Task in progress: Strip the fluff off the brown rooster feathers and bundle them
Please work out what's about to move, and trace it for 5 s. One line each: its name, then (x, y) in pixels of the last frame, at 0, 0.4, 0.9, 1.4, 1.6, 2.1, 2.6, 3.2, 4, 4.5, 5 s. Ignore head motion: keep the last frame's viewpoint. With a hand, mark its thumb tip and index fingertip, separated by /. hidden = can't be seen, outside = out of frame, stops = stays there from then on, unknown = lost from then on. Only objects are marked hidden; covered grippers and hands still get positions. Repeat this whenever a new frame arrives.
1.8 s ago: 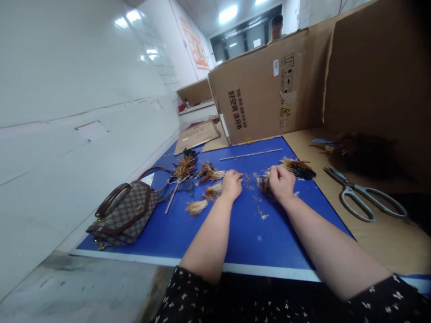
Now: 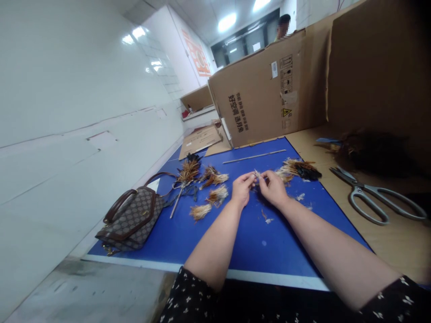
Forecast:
left hand: (256, 175)/(255, 174) (254, 175)/(254, 175) (255, 175)/(255, 174) (256, 176)/(256, 176) (253, 174)/(252, 175) (243, 171)/(243, 171) (251, 174)/(252, 173) (235, 170)/(234, 172) (254, 172)/(254, 174) (258, 173)/(259, 175) (258, 173)/(258, 178)

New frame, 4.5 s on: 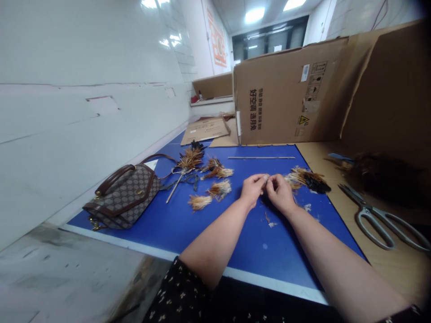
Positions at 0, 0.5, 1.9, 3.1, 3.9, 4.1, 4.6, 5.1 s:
small bunch of brown rooster feathers: (266, 186) (267, 185) (281, 188) (279, 184) (274, 189) (275, 187) (278, 186) (279, 187)
left hand: (270, 175)/(269, 177) (269, 175)/(267, 180) (259, 174)/(261, 176) (265, 175)/(264, 177) (272, 174)/(269, 178) (274, 177)/(271, 180) (280, 181)/(276, 184) (281, 183)/(276, 186)
right hand: (268, 181)/(269, 184) (271, 178)/(271, 179) (283, 166)/(282, 164) (282, 188)/(283, 189) (273, 193)/(274, 196) (278, 190)/(277, 184) (279, 187)/(279, 186) (281, 186)/(280, 186)

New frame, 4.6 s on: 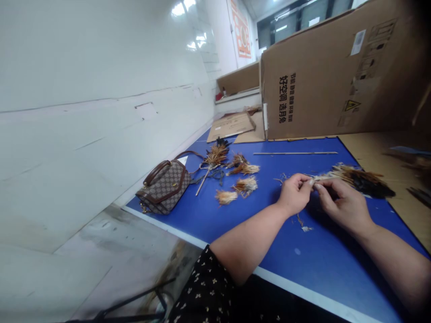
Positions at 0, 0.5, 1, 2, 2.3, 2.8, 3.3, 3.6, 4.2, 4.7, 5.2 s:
left hand: (318, 181)/(313, 183) (321, 182)/(313, 186) (318, 181)/(311, 184) (320, 181)/(311, 184) (321, 181)/(313, 185) (319, 183)/(313, 188) (302, 175)/(301, 178) (303, 176)/(301, 179) (310, 179)/(308, 182) (318, 181)/(317, 180) (316, 180)/(312, 185)
right hand: (317, 188)/(317, 186) (320, 186)/(318, 186) (320, 187)/(318, 185) (321, 184)/(317, 179) (321, 184)/(316, 180) (324, 184)/(317, 181) (321, 191)/(322, 190) (325, 189)/(326, 192) (326, 184)/(327, 188) (319, 187)/(318, 190) (323, 184)/(318, 181)

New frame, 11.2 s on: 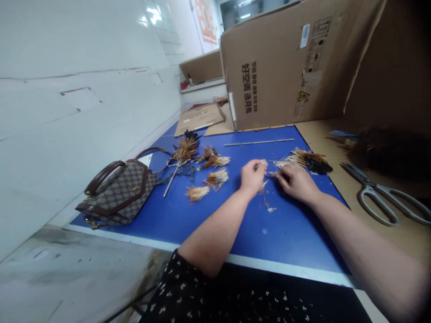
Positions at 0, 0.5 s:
left hand: (265, 163)/(265, 165) (274, 165)/(272, 168)
right hand: (277, 176)/(281, 180) (283, 165)/(285, 169)

